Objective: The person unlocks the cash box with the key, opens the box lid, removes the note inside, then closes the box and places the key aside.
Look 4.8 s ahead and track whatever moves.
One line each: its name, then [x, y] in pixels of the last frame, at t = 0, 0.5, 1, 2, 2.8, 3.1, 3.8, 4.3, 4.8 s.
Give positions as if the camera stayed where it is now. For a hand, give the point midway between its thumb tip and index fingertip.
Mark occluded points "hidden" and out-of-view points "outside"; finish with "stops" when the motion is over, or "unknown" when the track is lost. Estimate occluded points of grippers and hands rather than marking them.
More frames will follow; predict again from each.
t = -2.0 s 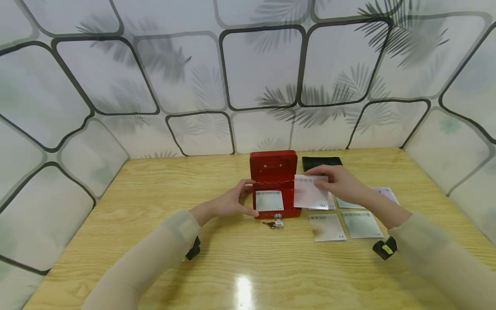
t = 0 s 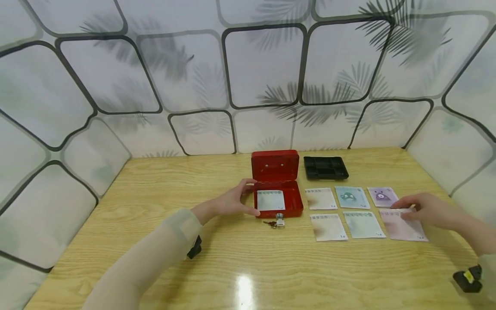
right hand: [395, 213] [395, 214] [370, 200] [291, 187] [272, 192] [271, 196] stops

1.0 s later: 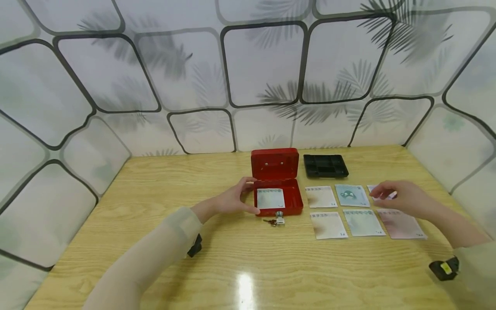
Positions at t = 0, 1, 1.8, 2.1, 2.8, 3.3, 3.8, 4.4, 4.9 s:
pale green banknote: [270, 199] [270, 199] [270, 199] [269, 199] [269, 201] [269, 200] [270, 199] [271, 197] [278, 187]
right hand: [370, 200] [290, 187] [271, 191] [270, 195] [269, 198] [267, 196] [267, 196] [268, 190] [276, 178]

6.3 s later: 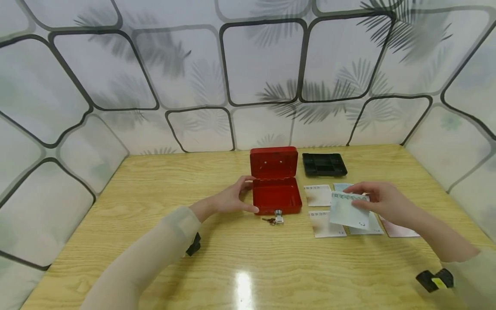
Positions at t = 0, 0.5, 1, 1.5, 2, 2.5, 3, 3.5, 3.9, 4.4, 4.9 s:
pale green banknote: [350, 210] [347, 242] [340, 256] stops
right hand: [347, 197] [341, 225] [333, 243] [334, 246] [332, 235] [328, 198] [332, 168] [327, 160] [323, 163] stops

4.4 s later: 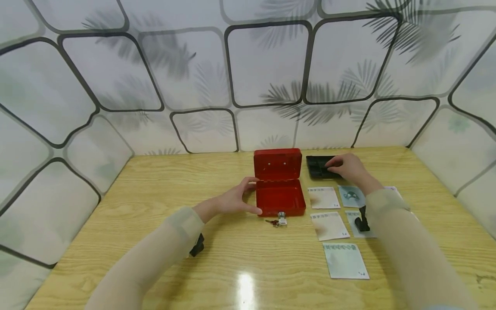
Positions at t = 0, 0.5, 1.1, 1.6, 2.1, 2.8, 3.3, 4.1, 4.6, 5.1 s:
black coin tray: [328, 167] [328, 165] [334, 169] [327, 180] [293, 186] [277, 194] [277, 194] [278, 195] stops
right hand: [326, 168] [327, 166] [337, 172] [330, 183] [294, 189] [278, 196] [277, 197] [276, 196] [297, 172] [298, 151]

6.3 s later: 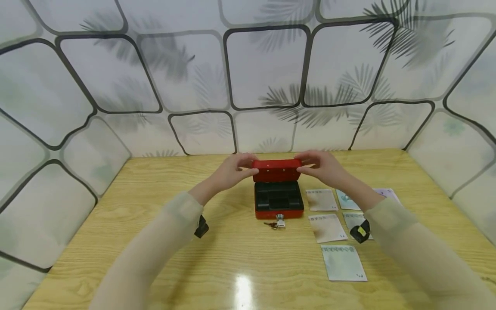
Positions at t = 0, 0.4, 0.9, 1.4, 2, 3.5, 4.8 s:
red cash box with lid: [278, 186] [279, 193] [278, 196] stops
left hand: [260, 166] [261, 185] [262, 200] [262, 206] stops
right hand: [296, 164] [297, 183] [297, 201] [296, 206] [296, 208] [296, 210] [284, 225]

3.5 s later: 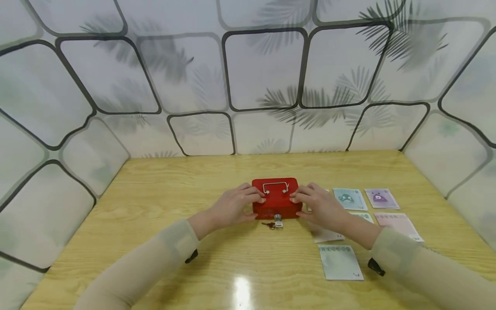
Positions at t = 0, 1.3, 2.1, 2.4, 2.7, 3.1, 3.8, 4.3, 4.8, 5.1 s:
right hand: [293, 210] [282, 225] [279, 229] stops

